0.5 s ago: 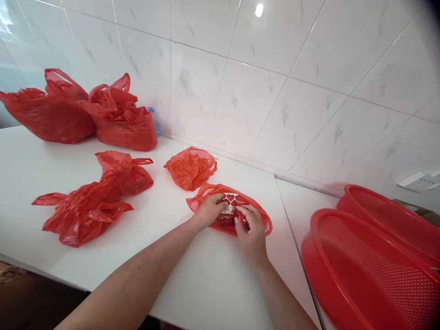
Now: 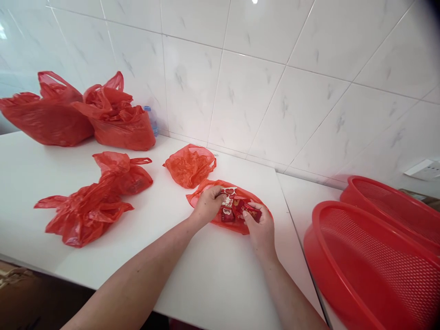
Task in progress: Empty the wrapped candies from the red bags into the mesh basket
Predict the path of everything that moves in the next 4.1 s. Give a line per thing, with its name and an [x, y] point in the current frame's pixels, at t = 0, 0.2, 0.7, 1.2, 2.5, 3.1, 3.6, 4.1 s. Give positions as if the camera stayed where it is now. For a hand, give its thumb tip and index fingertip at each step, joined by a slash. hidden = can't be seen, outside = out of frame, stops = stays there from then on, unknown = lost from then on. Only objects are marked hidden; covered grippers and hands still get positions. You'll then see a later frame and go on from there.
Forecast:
red plastic bag with candies: [230, 209] [230, 209] [230, 209] [230, 209] [232, 204] [236, 204] [240, 200] [242, 200]
red and white wrapped candies: [250, 211] [250, 210] [250, 209] [248, 208] [241, 207] [244, 207] [243, 201] [246, 202]
left hand: [225, 196]/[226, 200] [224, 196]/[226, 195] [224, 197]/[227, 195] [215, 202]/[225, 202] [212, 185]/[209, 173] [212, 187]/[209, 175] [212, 190]/[211, 176] [211, 185]/[209, 174]
right hand: [247, 212]/[248, 205] [249, 212]/[249, 203] [249, 212]/[248, 203] [249, 212]/[251, 208] [254, 207]/[253, 197] [261, 209]/[265, 208] [264, 208]/[265, 204] [281, 203]/[280, 205]

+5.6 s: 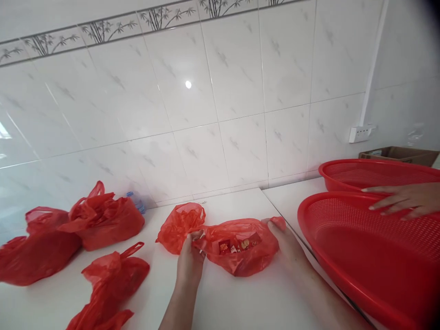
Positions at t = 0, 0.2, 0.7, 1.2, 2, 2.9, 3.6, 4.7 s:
red plastic bag with candies: [241, 247] [238, 252] [240, 268] [253, 278] [249, 268] [252, 281] [253, 286] [251, 257]
left hand: [192, 234]/[199, 234] [183, 236]/[186, 234] [216, 249]/[218, 237] unknown
right hand: [269, 221]/[263, 221] [276, 220]/[273, 224] [269, 224]/[263, 236] [282, 219]/[274, 225] [289, 216]/[276, 226] [247, 254]/[251, 256] [245, 259]/[249, 261] [265, 233]/[263, 230]

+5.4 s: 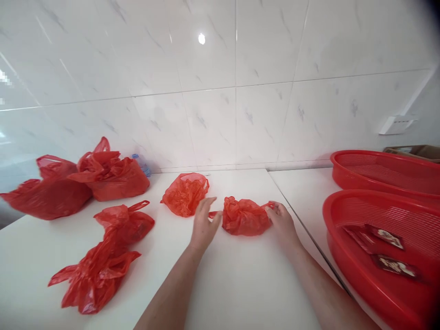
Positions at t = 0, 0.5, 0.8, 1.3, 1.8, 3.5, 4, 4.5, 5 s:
red plastic bag with candies: [245, 217] [241, 220] [191, 195] [162, 272] [162, 272] outside hidden hidden hidden
small knotted red bag: [126, 225] [126, 225] [126, 225] [126, 225] [126, 225] outside hidden hidden hidden
crumpled knotted red bag: [96, 276] [96, 276] [96, 276] [96, 276] [97, 283] outside hidden hidden hidden
left hand: [219, 213]/[218, 199] [224, 219]/[226, 213] [183, 199]/[182, 197] [145, 244]/[112, 227] [138, 250]/[125, 232] outside unknown
right hand: [267, 208]/[268, 203] [254, 214]/[248, 218] stops

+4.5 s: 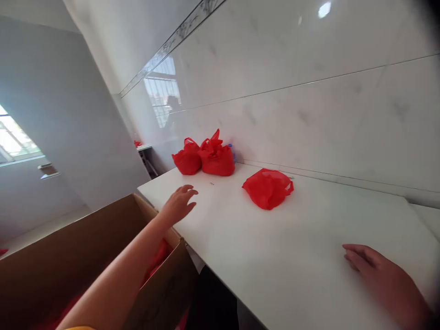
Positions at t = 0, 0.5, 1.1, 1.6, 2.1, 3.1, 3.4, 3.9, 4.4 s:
thin orange-red plastic bag: [267, 189] [272, 183] [353, 237] [340, 242] [321, 234] [332, 255] [341, 264] [320, 253] [318, 248]
left hand: [194, 204]/[198, 196] [277, 195]/[267, 188] [314, 226]/[304, 232] [328, 246]/[342, 247] [295, 222]/[296, 209] [312, 225]/[318, 220] [324, 239]/[339, 243] [316, 251]/[314, 226] [311, 249]/[308, 222]
right hand: [348, 253]/[345, 251] [362, 248]/[354, 252] [354, 247]/[346, 249] [351, 268]/[339, 267] [366, 276]/[361, 279] [354, 270]/[345, 266] [352, 271]/[341, 270] [366, 275]/[343, 271] [367, 252]/[362, 236]

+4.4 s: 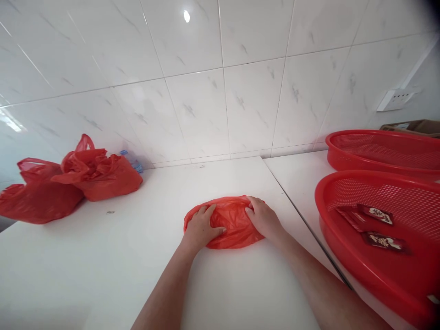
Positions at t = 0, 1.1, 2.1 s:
red mesh basket: [384, 240] [384, 240] [424, 232]
dark brown wrapped candy: [386, 242] [386, 242] [376, 258]
dark red candy with white label: [377, 214] [377, 214] [392, 239]
left hand: [222, 228]/[216, 205] [239, 235]/[241, 229] [230, 226]/[234, 221]
right hand: [249, 208]/[245, 197] [254, 200]/[246, 193] [370, 299]/[348, 266]

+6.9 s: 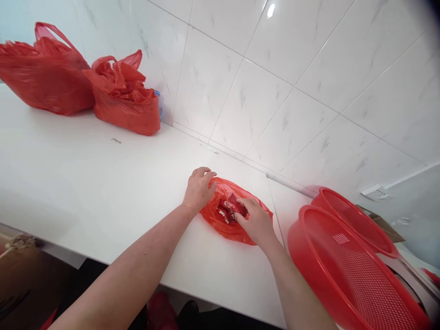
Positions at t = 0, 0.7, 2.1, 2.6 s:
dark brown wrapped candy: [224, 214] [229, 217] [235, 202] [234, 203]
dark red candy with white label: [235, 215] [235, 214] [249, 203] [249, 204]
plain red wrapped candy: [236, 204] [228, 194] hidden hidden
left hand: [213, 181]/[217, 175] [222, 214]/[233, 219] [239, 196]/[241, 196] [241, 203]/[237, 192]
right hand: [240, 213]/[238, 200] [243, 224]/[232, 211] [247, 206]/[242, 201] [245, 207]/[242, 201]

